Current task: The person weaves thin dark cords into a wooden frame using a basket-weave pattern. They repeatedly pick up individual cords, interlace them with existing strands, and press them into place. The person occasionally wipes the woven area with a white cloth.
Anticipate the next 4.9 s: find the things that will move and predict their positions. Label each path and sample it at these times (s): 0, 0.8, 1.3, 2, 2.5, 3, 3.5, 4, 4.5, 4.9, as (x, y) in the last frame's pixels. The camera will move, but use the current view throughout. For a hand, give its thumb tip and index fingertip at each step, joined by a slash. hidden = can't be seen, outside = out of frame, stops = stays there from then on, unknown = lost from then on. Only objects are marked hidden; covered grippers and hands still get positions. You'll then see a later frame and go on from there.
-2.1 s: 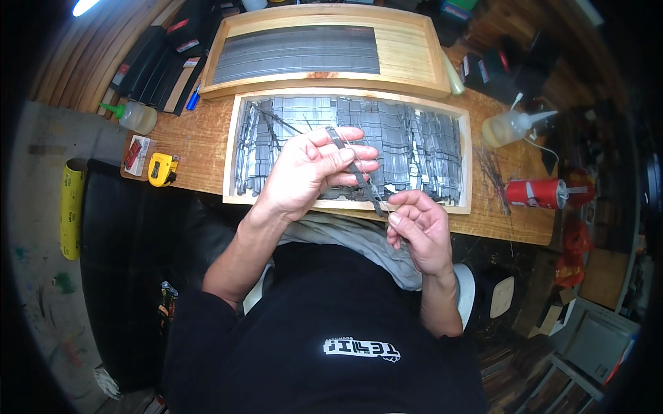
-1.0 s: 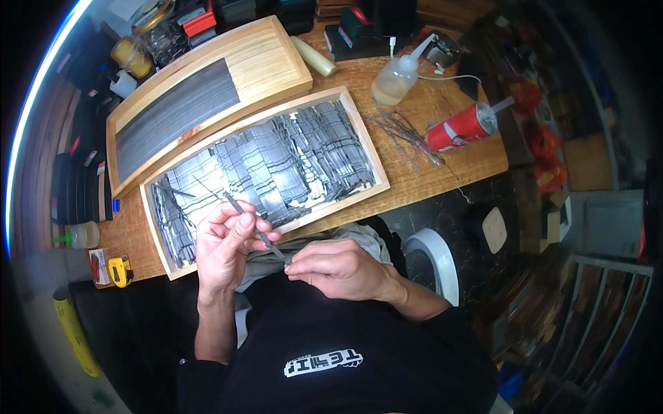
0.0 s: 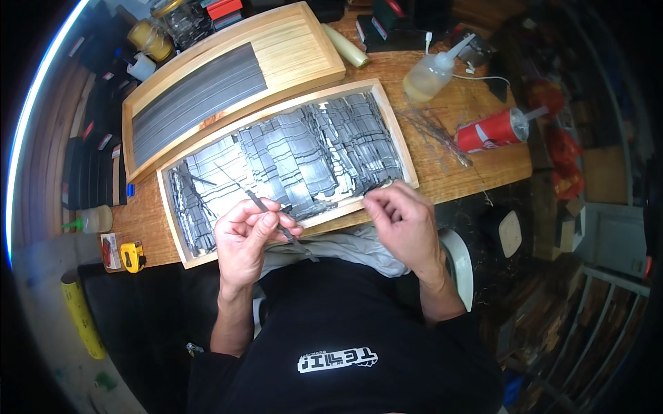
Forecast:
bundle of flat gray strips: (278, 224) (274, 220) (260, 222) (258, 231) stops
left hand: (271, 215)/(277, 207) (260, 206)/(267, 196) (252, 215)/(255, 206) (253, 226)/(255, 215) (254, 228)/(256, 218) unknown
right hand: (365, 203)/(367, 200) (351, 166)/(354, 163) (353, 168)/(356, 169) (396, 160)/(400, 157) (391, 150)/(392, 151) (406, 158)/(405, 154) (415, 165)/(417, 162) (399, 177)/(409, 183) (403, 172)/(410, 177) (404, 174)/(407, 179)

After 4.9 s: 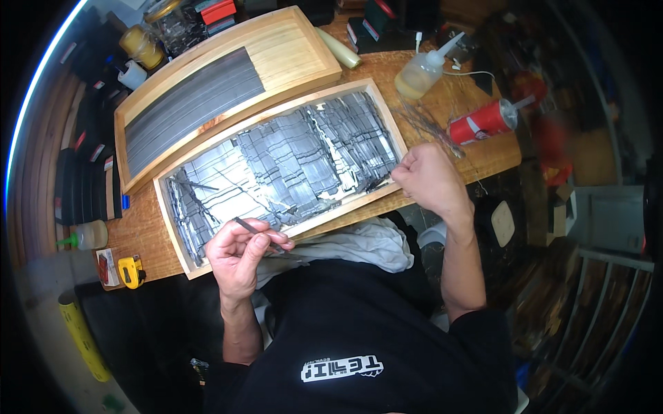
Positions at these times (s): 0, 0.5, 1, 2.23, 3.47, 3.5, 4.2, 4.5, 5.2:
bundle of flat gray strips: (266, 239) (267, 236) (293, 218) (351, 242) (257, 271) (254, 272) (207, 275) (206, 271) (225, 244)
thin ragged gray strip: hidden hidden hidden hidden (198, 202) (198, 202) (198, 200) (205, 192) (222, 244)
left hand: (260, 235)/(263, 225) (261, 231)/(263, 221) (274, 209)/(279, 195) (347, 255)/(351, 253) (266, 277)/(267, 267) (263, 278)/(263, 268) (208, 276)/(210, 267) (208, 273)/(210, 264) (213, 237)/(213, 220)
right hand: (401, 170)/(404, 175) (399, 173)/(401, 182) (357, 244)/(363, 254) (361, 232)/(359, 213) (231, 191)/(236, 169) (227, 188)/(232, 167) (219, 210)/(221, 200) (237, 206)/(237, 195) (284, 253)/(260, 247)

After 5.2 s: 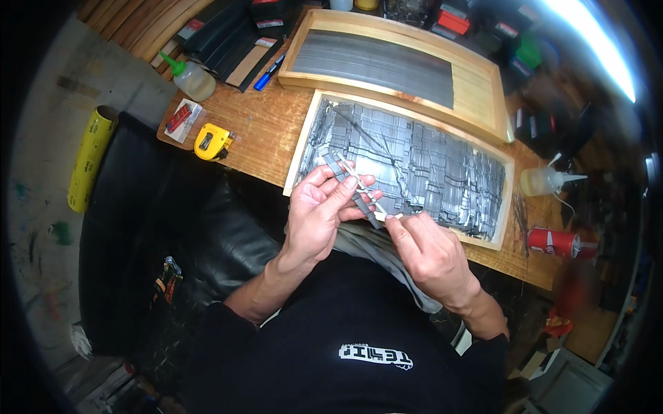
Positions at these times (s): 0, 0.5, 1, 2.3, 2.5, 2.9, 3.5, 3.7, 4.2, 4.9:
bundle of flat gray strips: (352, 191) (350, 190) (349, 195) (303, 190) (306, 190) (303, 192) (277, 187) (273, 180) (267, 179) (291, 191)
left hand: (350, 178)/(355, 166) (344, 175)/(351, 166) (353, 193)/(354, 174) (290, 174)/(300, 167) (291, 173)/(303, 166) (291, 175)/(302, 168) (260, 165)/(271, 156) (259, 159)/(272, 151) (253, 158)/(266, 149) (278, 173)/(288, 167)
right hand: (401, 235)/(393, 217) (395, 239)/(394, 225) (379, 247)/(374, 236) (431, 159)/(440, 160) (380, 113)/(386, 111) (357, 102)/(363, 101) (551, 256)/(549, 251) (520, 320)/(533, 320) (562, 321)/(548, 297) (566, 309)/(567, 306)

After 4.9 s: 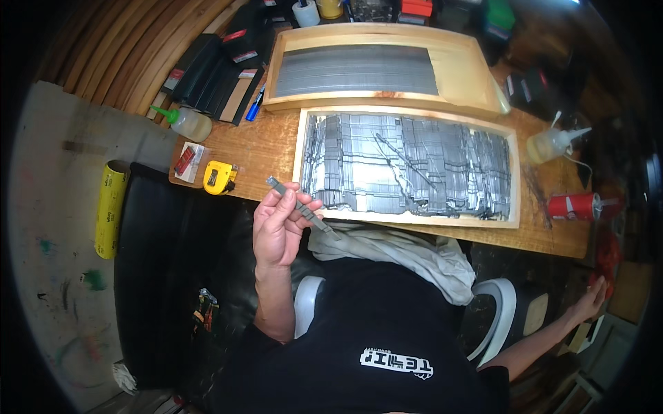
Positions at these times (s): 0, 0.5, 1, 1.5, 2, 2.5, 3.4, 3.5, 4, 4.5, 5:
bundle of flat gray strips: (300, 206) (295, 217) (298, 219) (301, 222) (303, 218) (328, 218) (313, 218) (315, 219) (317, 223) stops
flat gray ribbed strip: hidden hidden (336, 148) (338, 143) (345, 133) (338, 205) hidden hidden hidden hidden hidden
left hand: (285, 191)/(294, 183) (281, 204)/(290, 198) unknown
right hand: (602, 279)/(602, 275) (340, 197)/(345, 172) (336, 189)/(335, 165) (344, 183)/(347, 167) (362, 142)/(360, 135) (372, 253)/(361, 243) (361, 196)/(365, 180) (361, 185)/(367, 170) (379, 187)/(385, 188) (383, 241)/(386, 245) (376, 248)/(371, 238)

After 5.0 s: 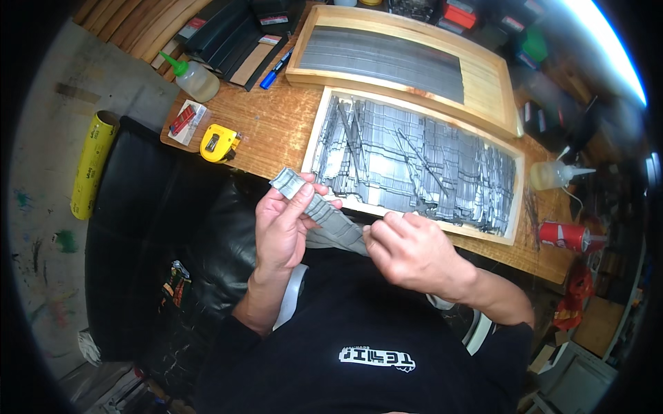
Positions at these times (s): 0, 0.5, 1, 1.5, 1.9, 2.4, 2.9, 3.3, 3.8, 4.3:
bundle of flat gray strips: (323, 212) (324, 218) (365, 236) (412, 280) (420, 269) (419, 271) (424, 283) (423, 287) (423, 292) (421, 299)
narrow dark gray strip: (350, 140) (353, 139) (382, 234) hidden hidden hidden hidden hidden hidden hidden
left hand: (302, 188)/(309, 173) (307, 196)/(314, 184) (363, 222)/(370, 212) (422, 272)/(424, 265) (432, 258)/(433, 257) (429, 273)/(434, 263) (434, 287)/(442, 257) (432, 292)/(441, 264) (434, 296)/(443, 271) (430, 303)/(440, 286)
right hand: (380, 246)/(376, 235) (369, 150)/(380, 156) (396, 259)/(403, 261) (402, 324)/(401, 312) (398, 308)/(402, 294) (400, 310)/(402, 296) (517, 282)/(493, 262) (519, 282)/(496, 266) (516, 283)/(496, 268) (446, 255)/(439, 261)

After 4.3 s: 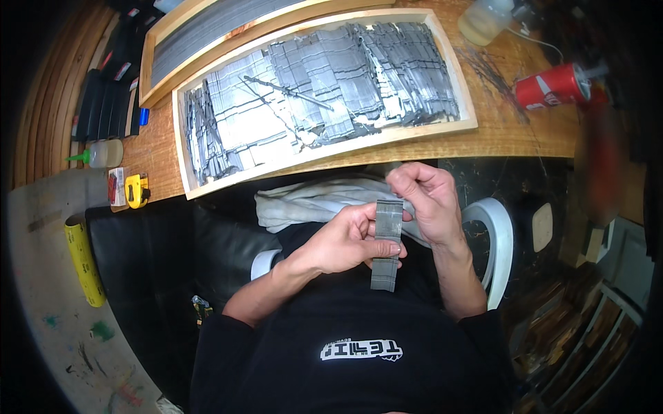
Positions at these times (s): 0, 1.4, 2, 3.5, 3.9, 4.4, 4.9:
bundle of flat gray strips: (386, 245) (380, 228) (391, 230) (357, 195) stops
white cloth: (326, 202) (378, 198) (382, 191) (379, 204) (382, 215) (380, 207) (379, 214)
left hand: (399, 247)/(408, 220) (389, 225)/(397, 210) (396, 224)/(398, 215) (359, 182)/(369, 189) (350, 183)/(360, 187) (359, 186)/(369, 192) (358, 188)/(369, 194)
right hand: (394, 179)/(390, 190) (385, 197)/(387, 183) (383, 212)/(376, 192) (369, 208)/(368, 198) (399, 190)/(379, 182) (373, 213)/(371, 199) (377, 191)/(376, 194)

